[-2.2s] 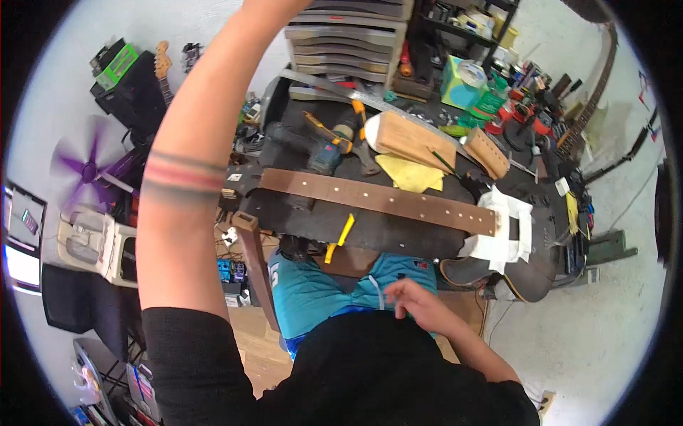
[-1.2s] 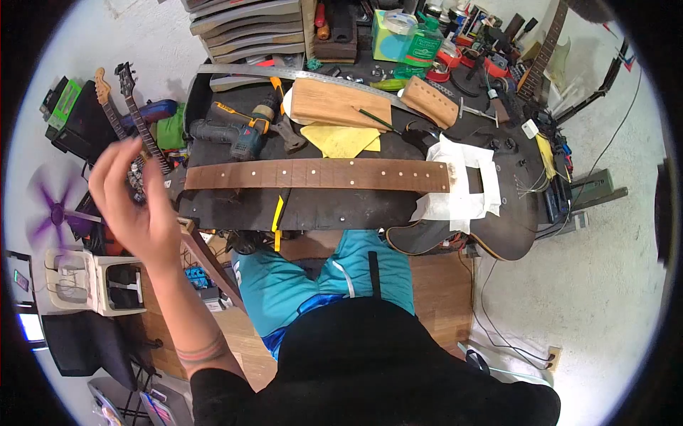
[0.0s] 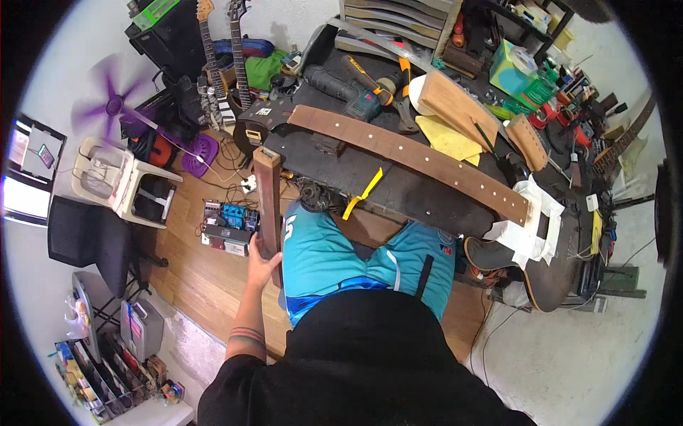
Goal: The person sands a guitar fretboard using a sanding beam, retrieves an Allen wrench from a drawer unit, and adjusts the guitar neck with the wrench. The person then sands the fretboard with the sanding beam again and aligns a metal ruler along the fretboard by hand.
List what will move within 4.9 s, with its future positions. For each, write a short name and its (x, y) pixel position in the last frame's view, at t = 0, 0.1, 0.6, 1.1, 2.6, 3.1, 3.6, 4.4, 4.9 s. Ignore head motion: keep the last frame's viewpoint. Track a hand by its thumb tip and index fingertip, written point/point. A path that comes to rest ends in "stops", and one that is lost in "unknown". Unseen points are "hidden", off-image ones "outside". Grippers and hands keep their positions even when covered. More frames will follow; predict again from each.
long reddish-brown sanding beam: (269, 213) (269, 211) (253, 199) (442, 167) (417, 155) (423, 162) (429, 169) (426, 172) (420, 166)
left hand: (279, 254)/(257, 234) (283, 259)/(267, 239) (258, 264)/(246, 248) (304, 206)/(289, 140) (386, 158)/(389, 122) (391, 163)/(391, 126) (427, 175)/(432, 139) (426, 178)/(427, 141) (399, 163)/(398, 128)
right hand: (443, 332)/(443, 337) (445, 318)/(447, 321) (451, 291)/(436, 273) (610, 191)/(594, 158) (548, 218)/(545, 211) (548, 218)/(545, 215) (563, 223)/(561, 221) (563, 224)/(561, 223) (547, 217)/(545, 217)

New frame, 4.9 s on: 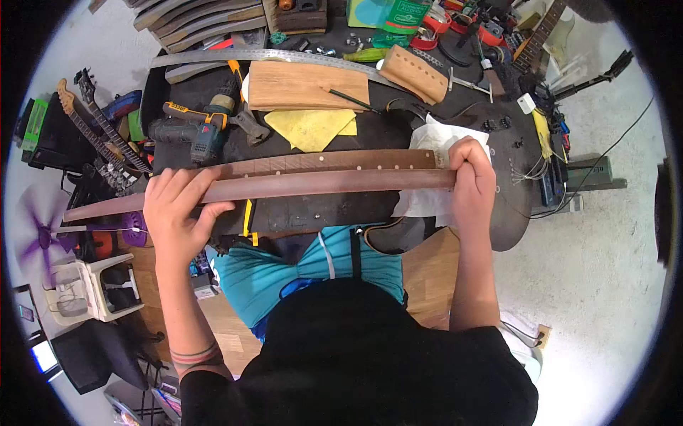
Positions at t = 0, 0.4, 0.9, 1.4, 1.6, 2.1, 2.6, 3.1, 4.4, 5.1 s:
long reddish-brown sanding beam: (269, 187) (269, 172) (255, 176) (255, 184) (278, 176) (278, 182) (267, 177) (290, 164) (264, 160) (231, 160)
left hand: (239, 205)/(220, 169) (253, 193)/(222, 158) (230, 200)/(185, 178) (204, 208)/(162, 190) (246, 197)/(197, 178) (212, 207)/(167, 189) (215, 199)/(171, 180) (252, 188)/(201, 168) (198, 186)/(159, 170) (203, 181)/(165, 168)
right hand: (461, 165)/(458, 167) (498, 156)/(493, 156) (494, 156)/(490, 157) (469, 164)/(465, 168) (501, 159)/(497, 161) (479, 162)/(473, 165) (481, 158)/(478, 161) (500, 146)/(496, 145) (464, 140)/(459, 141) (469, 133)/(466, 135)

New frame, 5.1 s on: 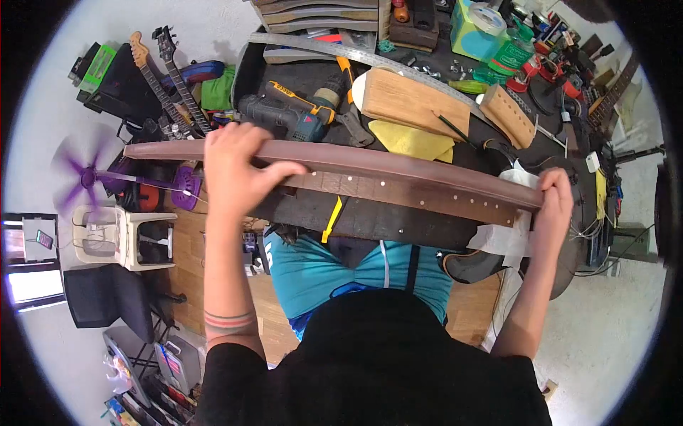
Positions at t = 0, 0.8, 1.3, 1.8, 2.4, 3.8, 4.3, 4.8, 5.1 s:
long reddish-brown sanding beam: (341, 160) (315, 160) (377, 165) (384, 166) (378, 163) (362, 176) (273, 164) (260, 165) (255, 184)
left hand: (305, 172)/(264, 148) (294, 182)/(276, 153) (337, 180)/(324, 147) (328, 179)/(303, 148) (356, 182)/(321, 148) (340, 192)/(300, 165) (260, 202)/(231, 197) (290, 192)/(257, 191) (270, 202)/(238, 205)
right hand: (549, 188)/(546, 189) (542, 189)/(539, 190) (559, 193)/(555, 191) (552, 189)/(547, 186) (560, 189)/(555, 191) (551, 200)/(548, 203) (439, 199)/(448, 142) (367, 214)/(336, 140) (362, 222)/(323, 167)

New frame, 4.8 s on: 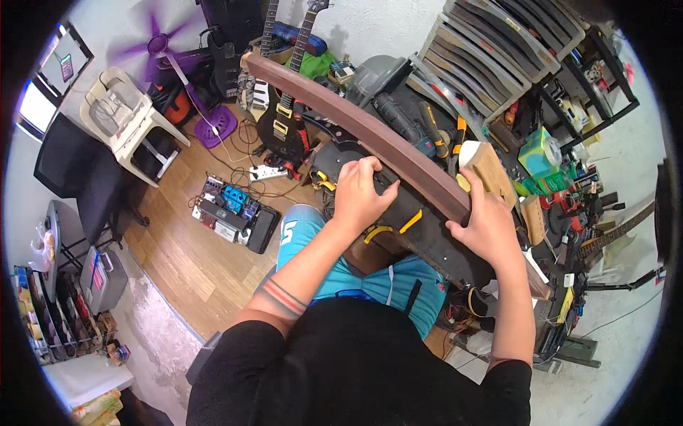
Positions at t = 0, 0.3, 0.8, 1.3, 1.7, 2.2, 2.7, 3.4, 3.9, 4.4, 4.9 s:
long reddish-brown sanding beam: (397, 151) (391, 161) (437, 196) (465, 220) (463, 223) (465, 229) (472, 236) (477, 239) (465, 232) (455, 232) (459, 222)
left hand: (393, 185)/(375, 167) (375, 182)/(352, 167) (350, 178)/(330, 167) (426, 211)/(435, 178) (404, 196)/(411, 163) (426, 214)/(431, 179) (420, 209)/(441, 175) (421, 210)/(438, 176) (437, 222)/(452, 191) (442, 231)/(457, 201) (425, 209)/(438, 175)
right hand: (454, 229)/(467, 172) (451, 232)/(461, 183) (499, 242)/(526, 199) (550, 283)/(554, 276) (538, 284)/(539, 286) (542, 295)/(543, 295) (535, 291)/(535, 292) (532, 290)/(535, 287) (540, 294)/(541, 295) (544, 294)/(545, 297) (534, 285)/(536, 286)

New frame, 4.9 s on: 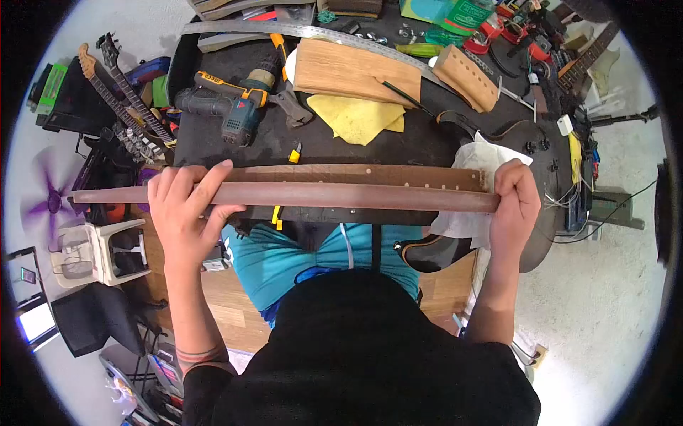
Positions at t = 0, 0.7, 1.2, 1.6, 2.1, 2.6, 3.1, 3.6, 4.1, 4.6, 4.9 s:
long reddish-brown sanding beam: (297, 194) (302, 188) (311, 189) (323, 188) (336, 188) (344, 172) (354, 163) (334, 162) (263, 171) (238, 158) (225, 167)
left hand: (248, 208)/(231, 159) (260, 202)/(242, 158) (257, 197)/(241, 157) (271, 199)/(247, 157) (315, 203)/(293, 157) (264, 192)/(233, 162) (266, 182)/(239, 152) (305, 184)/(280, 151) (228, 192)/(205, 164) (257, 193)/(223, 172) (223, 196)/(193, 174)
right hand: (506, 185)/(509, 191) (516, 183)/(519, 189) (513, 188)/(517, 191) (517, 191)/(520, 189) (539, 185)/(541, 185) (517, 171)/(515, 170) (518, 165)/(515, 164) (531, 156)/(532, 159) (503, 155)/(504, 162) (525, 158)/(530, 164) (503, 158)/(506, 166)

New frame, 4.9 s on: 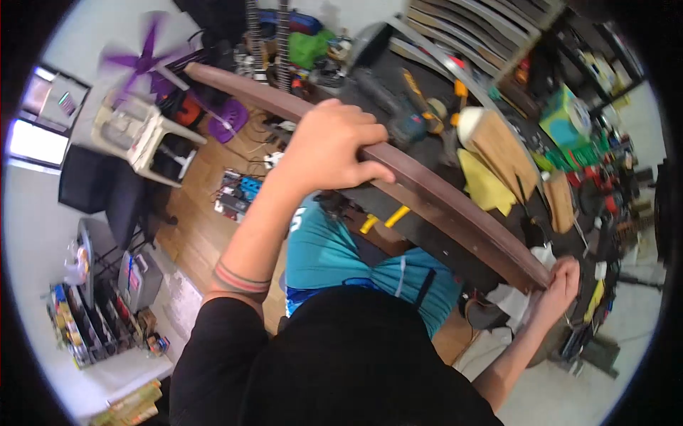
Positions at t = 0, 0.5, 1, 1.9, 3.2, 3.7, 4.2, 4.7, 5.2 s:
long reddish-brown sanding beam: (386, 158) (426, 177) (451, 197) (451, 211) (446, 221) (466, 220) (472, 208) (456, 197) (423, 182)
left hand: (389, 181)/(372, 145) (433, 200)/(418, 161) (414, 193)/(402, 151) (404, 202)/(387, 159) (420, 219)/(409, 181) (405, 194)/(387, 154) (450, 208)/(439, 168) (420, 191)/(406, 152) (409, 189)/(389, 153)
right hand: (559, 269)/(559, 275) (572, 276)/(574, 279) (565, 275)/(568, 275) (559, 282)/(558, 286) (562, 294)/(565, 298) (554, 286)/(555, 285) (573, 281)/(575, 281) (566, 271)/(568, 274) (561, 273)/(562, 278)

